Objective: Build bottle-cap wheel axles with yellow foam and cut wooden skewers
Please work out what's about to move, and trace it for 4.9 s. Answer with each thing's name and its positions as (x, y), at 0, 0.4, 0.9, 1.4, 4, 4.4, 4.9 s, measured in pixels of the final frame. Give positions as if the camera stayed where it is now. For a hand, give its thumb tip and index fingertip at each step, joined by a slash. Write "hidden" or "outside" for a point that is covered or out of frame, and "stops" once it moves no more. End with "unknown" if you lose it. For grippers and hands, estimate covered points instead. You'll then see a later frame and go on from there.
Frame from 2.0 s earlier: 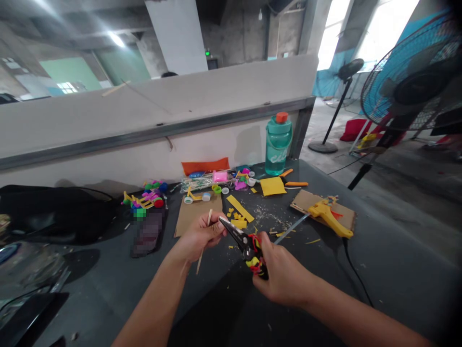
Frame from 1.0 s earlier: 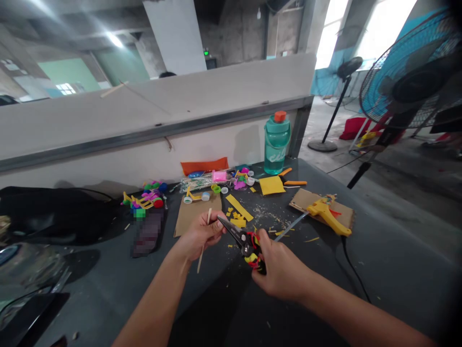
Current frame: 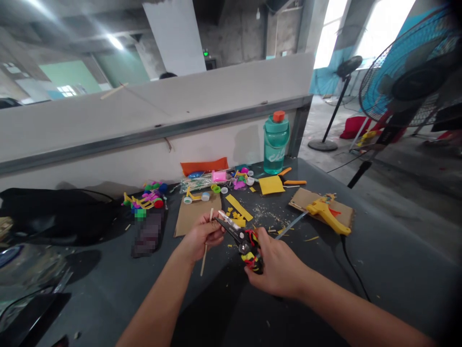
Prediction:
black, yellow and red tin snips: (248, 249) (248, 252) (255, 247) (249, 248) hidden (254, 241) (252, 249)
left hand: (225, 221)/(223, 226) (225, 224)/(222, 227) (226, 218)/(220, 228) (224, 215)/(221, 228) (223, 209)/(229, 214) (223, 213)/(229, 222) (231, 224)/(229, 237)

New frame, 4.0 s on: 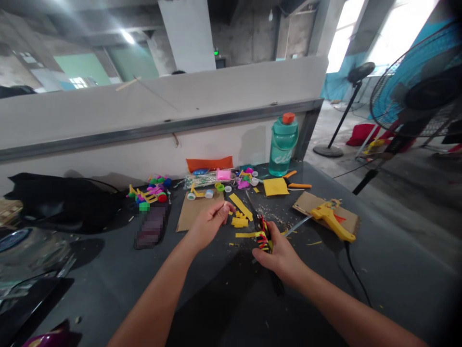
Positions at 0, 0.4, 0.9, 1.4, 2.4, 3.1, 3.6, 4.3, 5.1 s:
black, yellow and red tin snips: hidden (257, 240) (256, 248) (255, 251) (254, 251) (254, 252) (252, 255) (253, 249) (252, 254)
left hand: (228, 206)/(234, 212) (229, 211)/(233, 220) (236, 221)/(233, 235) (237, 225)/(236, 232) (236, 227)/(233, 238) (233, 226)/(234, 237) (234, 227)/(235, 237) (236, 224)/(238, 225) (233, 224)/(233, 230)

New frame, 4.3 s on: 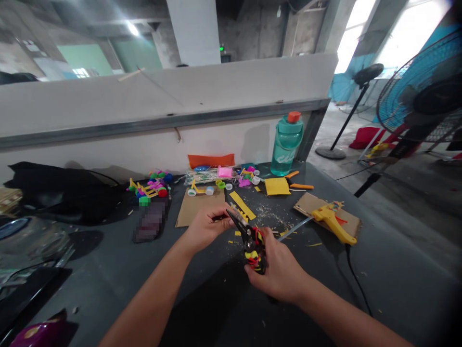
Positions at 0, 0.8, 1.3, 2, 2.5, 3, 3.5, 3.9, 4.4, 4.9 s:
black, yellow and red tin snips: (253, 248) (251, 252) (265, 241) (264, 238) (257, 239) (254, 231) (230, 267) (238, 269) stops
long wooden skewer: hidden hidden hidden (182, 226) (203, 225) (204, 220) (205, 222) (247, 261) stops
short wooden skewer piece: hidden hidden hidden (208, 210) (207, 208) (209, 208) (215, 201) (262, 232) (267, 236) (266, 232)
left hand: (236, 222)/(239, 223) (234, 222)/(233, 228) (234, 219)/(240, 218) (196, 197)/(194, 196) (209, 213)/(207, 204) (207, 214)/(205, 217) (215, 208)/(217, 215) (263, 246)/(261, 259) (264, 244)/(265, 260) (265, 241)/(260, 258)
right hand: (251, 265)/(252, 236) (249, 268)/(252, 243) (254, 254)/(259, 229) (254, 248)/(259, 226) (251, 254)/(255, 229) (259, 236)/(257, 229) (248, 261)/(240, 253) (264, 238)/(257, 242) (269, 234)/(259, 231) (265, 234)/(256, 227)

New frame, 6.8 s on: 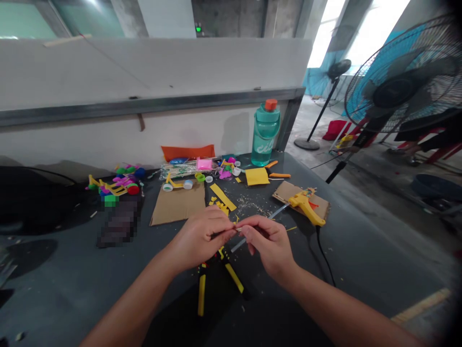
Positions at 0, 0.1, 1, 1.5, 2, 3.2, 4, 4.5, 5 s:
black, yellow and red tin snips: (213, 265) (213, 265) (213, 265) (213, 265) (212, 265) (243, 219) (233, 240) (232, 243) (232, 245)
long wooden skewer: (232, 235) (232, 235) (230, 237) (199, 210) (169, 217) (191, 220) (187, 215) stops
short wooden skewer piece: (238, 228) (240, 230) (239, 230) (209, 199) (183, 187) (203, 198) hidden hidden hidden
left hand: (236, 232)/(231, 243) (236, 233)/(233, 242) (237, 233)/(231, 246) (212, 206)/(213, 211) (188, 192)/(189, 196) (209, 203)/(210, 211) (204, 216)/(205, 221) (203, 218)/(204, 223) (204, 220)/(198, 230)
right hand: (242, 227)/(237, 228) (245, 224)/(238, 228) (239, 230)/(237, 230) (230, 241)/(234, 231) (238, 267)/(228, 256) (246, 242)/(235, 222) (237, 256)/(232, 227) (233, 261)/(230, 226) (235, 261)/(232, 231)

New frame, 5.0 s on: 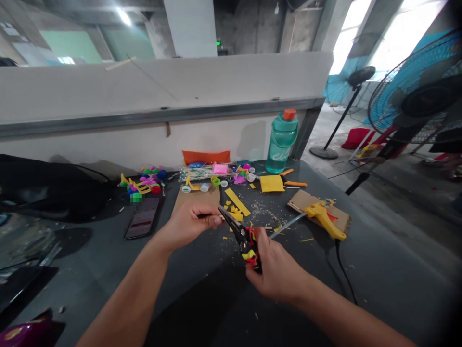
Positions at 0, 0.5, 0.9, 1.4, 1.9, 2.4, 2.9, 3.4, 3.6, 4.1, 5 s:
black, yellow and red tin snips: (249, 248) (248, 247) (248, 249) (255, 239) (222, 263) (226, 274) stops
long wooden skewer: (209, 218) (209, 216) (208, 216) (209, 217) (200, 207) (221, 225) (212, 232) (241, 199) (239, 199) (245, 198) (269, 205)
short wooden skewer piece: hidden hidden hidden (222, 216) (212, 204) (238, 225) hidden hidden hidden hidden hidden
left hand: (225, 220)/(218, 230) (224, 219)/(227, 221) (225, 219)/(225, 224) (223, 218)/(223, 224) (213, 209)/(214, 215) (235, 228)/(236, 237) (240, 241)/(239, 248) (249, 219)/(254, 219) (256, 222)/(261, 220) (254, 222)/(257, 230) (265, 232)/(268, 238)
right hand: (251, 265)/(248, 235) (247, 262)/(247, 231) (248, 266)/(247, 238) (246, 250)/(249, 232) (242, 264)/(233, 247) (251, 237)/(246, 234) (249, 244)/(246, 250) (256, 223)/(252, 231) (254, 226)/(250, 238) (262, 218)/(257, 219) (261, 219)/(261, 221)

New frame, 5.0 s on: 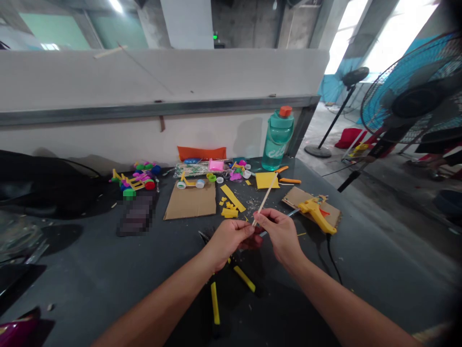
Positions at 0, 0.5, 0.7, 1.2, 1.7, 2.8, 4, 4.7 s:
black, yellow and red tin snips: (222, 269) (222, 269) (222, 269) (222, 269) (222, 269) (222, 269) (215, 274) (256, 255)
long wooden skewer: (263, 200) (260, 197) (261, 199) (260, 199) (259, 201) (267, 197) (212, 166) (201, 205)
left hand: (259, 227)/(262, 233) (256, 226)/(256, 235) (255, 224)/(260, 232) (255, 226)/(257, 236) (255, 230)/(256, 242) (258, 227)/(263, 219) (218, 199)/(218, 197) (207, 237)/(208, 236)
right hand: (255, 214)/(256, 217) (251, 219)/(250, 221) (254, 217)/(254, 220) (254, 218)/(253, 222) (254, 217)/(253, 222) (251, 221)/(255, 226) (216, 328)/(219, 259) (268, 271)/(250, 252)

